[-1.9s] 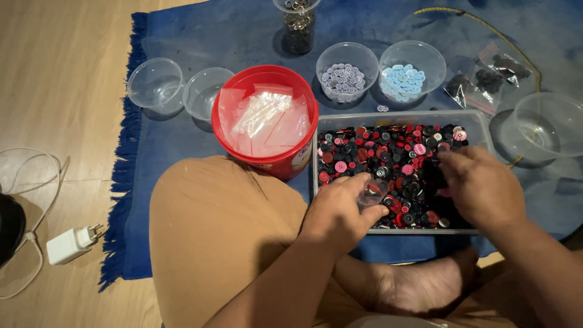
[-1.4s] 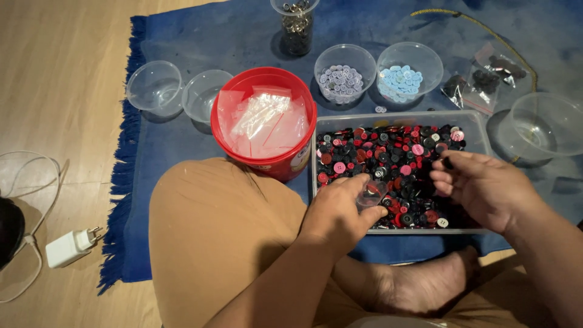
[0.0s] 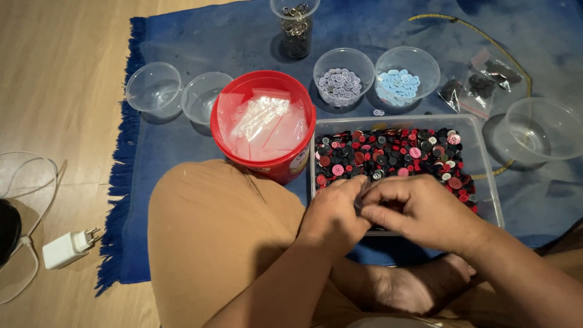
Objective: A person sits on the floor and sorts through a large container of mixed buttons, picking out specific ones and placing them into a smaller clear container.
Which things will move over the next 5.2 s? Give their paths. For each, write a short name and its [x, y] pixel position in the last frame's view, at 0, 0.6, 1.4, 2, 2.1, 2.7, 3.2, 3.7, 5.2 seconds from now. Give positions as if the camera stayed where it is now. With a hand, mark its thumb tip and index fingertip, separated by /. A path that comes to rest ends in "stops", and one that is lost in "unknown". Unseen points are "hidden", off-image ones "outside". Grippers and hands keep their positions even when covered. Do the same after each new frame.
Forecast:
small clear zip bag with black buttons: [361, 202] [368, 192] [364, 189] [368, 195] [368, 194] [367, 194] [368, 195] [362, 204] [366, 195]
black button: hidden hidden hidden hidden hidden [411, 181] [396, 175] hidden hidden
right hand: [370, 215]/[372, 221] [406, 176]/[399, 168] [389, 213]/[370, 196] [430, 190]/[421, 178] [404, 197]/[399, 186] [428, 181]/[417, 177] [411, 176]/[399, 171] [374, 202]/[368, 201] [424, 170]/[417, 164]

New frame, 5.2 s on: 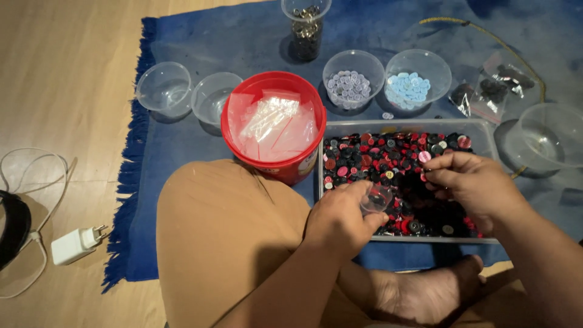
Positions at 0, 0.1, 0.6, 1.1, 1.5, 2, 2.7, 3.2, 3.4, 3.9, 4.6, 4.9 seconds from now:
small clear zip bag with black buttons: [376, 199] [376, 200] [379, 203] [379, 202] [376, 205] [377, 198] [376, 198] [379, 201] [379, 202] [379, 206] [370, 187] [372, 191]
black button: hidden hidden hidden hidden hidden hidden hidden [444, 174] [439, 176] [381, 198] hidden hidden
left hand: [379, 219]/[371, 191] [379, 220]/[372, 194] [381, 221]/[374, 199] [382, 220]/[374, 191] [380, 220]/[372, 199] [380, 218]/[370, 198] [380, 215]/[367, 188] [382, 220]/[373, 191] [381, 221]/[374, 192] [384, 225]/[376, 194] [377, 205]/[362, 175] [374, 207]/[364, 178]
right hand: [434, 174]/[428, 168] [439, 176]/[435, 169] [449, 177]/[447, 168] [434, 184]/[428, 180] [392, 203]/[379, 198] [394, 185]/[388, 178] [419, 198]/[415, 191] [454, 173]/[446, 178] [449, 178]/[446, 181] [399, 203]/[384, 202] [389, 209]/[380, 199] [416, 203]/[410, 195]

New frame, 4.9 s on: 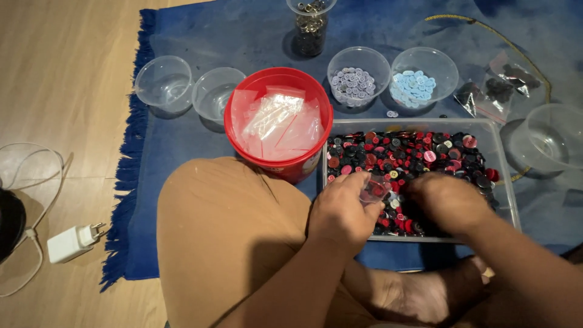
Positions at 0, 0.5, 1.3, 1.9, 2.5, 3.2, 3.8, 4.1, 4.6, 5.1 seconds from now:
small clear zip bag with black buttons: [374, 190] [378, 196] [380, 196] [378, 199] [376, 200] [380, 199] [380, 200] [369, 191] [374, 197] [377, 198]
black button: hidden hidden hidden [414, 184] [410, 187] [429, 170] hidden hidden hidden hidden
left hand: [376, 206]/[366, 176] [376, 213]/[372, 183] [378, 213]/[373, 184] [376, 217]/[375, 194] [376, 217]/[375, 195] [376, 219]/[373, 189] [380, 217]/[375, 189] [370, 207]/[362, 177] [374, 214]/[370, 184] [375, 215]/[375, 188]
right hand: [417, 202]/[410, 193] [448, 185]/[446, 191] [424, 169]/[418, 163] [418, 195]/[412, 194] [420, 188]/[419, 187] [440, 165]/[424, 162] [405, 190]/[388, 186] [421, 203]/[417, 194] [446, 179]/[436, 175] [457, 171]/[450, 170]

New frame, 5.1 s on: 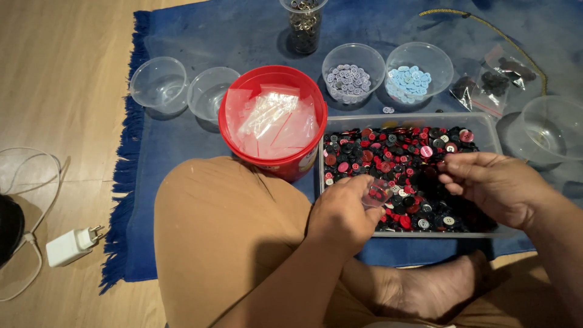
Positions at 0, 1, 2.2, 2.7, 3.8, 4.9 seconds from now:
small clear zip bag with black buttons: [376, 193] [376, 190] [377, 193] [382, 195] [368, 183] [378, 194]
black button: hidden hidden [413, 177] [396, 182] hidden hidden
left hand: [375, 210]/[374, 183] [374, 207]/[368, 178] [376, 210]/[368, 181] [378, 212]/[373, 182] [376, 198]/[361, 170] [375, 211]/[369, 183]
right hand: [457, 165]/[450, 164] [443, 172]/[439, 172] [422, 183]/[417, 182] [409, 185]/[398, 184] [426, 191]/[420, 185] [430, 181]/[430, 170]

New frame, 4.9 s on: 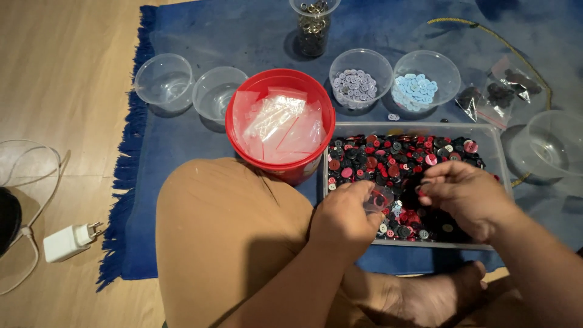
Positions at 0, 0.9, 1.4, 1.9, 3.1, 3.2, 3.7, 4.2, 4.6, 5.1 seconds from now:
small clear zip bag with black buttons: [379, 200] [381, 202] [381, 203] [378, 197] [382, 202] [383, 202] [376, 210] [374, 194] [388, 196] [391, 208]
black button: hidden hidden hidden hidden [423, 185] [405, 190] hidden hidden hidden hidden
left hand: [376, 216]/[370, 188] [378, 219]/[373, 190] [380, 220]/[373, 192] [377, 213]/[372, 184] [378, 220]/[372, 190] [377, 222]/[377, 198] [376, 220]/[374, 202] [384, 205]/[375, 178] [373, 195]/[372, 190] [382, 203]/[380, 203]
right hand: [430, 188]/[430, 177] [452, 186]/[449, 170] [402, 198]/[387, 192] [416, 209]/[403, 195] [440, 184]/[427, 178] [425, 187]/[417, 182] [391, 208]/[382, 206] [402, 201]/[392, 192] [413, 195]/[403, 186] [399, 205]/[395, 198]

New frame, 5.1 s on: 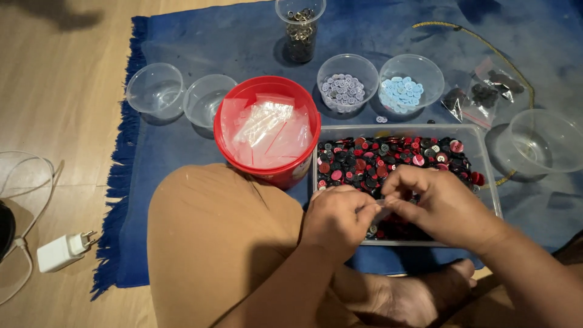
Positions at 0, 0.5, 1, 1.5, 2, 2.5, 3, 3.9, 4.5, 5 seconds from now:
small clear zip bag with black buttons: [383, 211] [382, 211] [382, 184] [392, 198] [492, 104] stops
empty clear zip bag: hidden hidden hidden hidden hidden hidden hidden [371, 126] [371, 205] [381, 219]
left hand: [374, 207]/[372, 207] [377, 205]/[371, 206] [377, 210]/[373, 189] [367, 210]/[345, 179] [369, 215]/[356, 194] [357, 199]/[358, 189] [293, 134]/[284, 107] [340, 111]/[346, 113] [360, 204]/[357, 199] [371, 219]/[373, 211]
right hand: [392, 208]/[387, 201] [395, 208]/[391, 211] [382, 212]/[372, 216] [397, 219]/[400, 222] [439, 174]/[434, 161] [391, 217]/[381, 203] [414, 204]/[404, 193] [414, 181]/[392, 172] [366, 236]/[367, 194] [390, 203]/[380, 204]

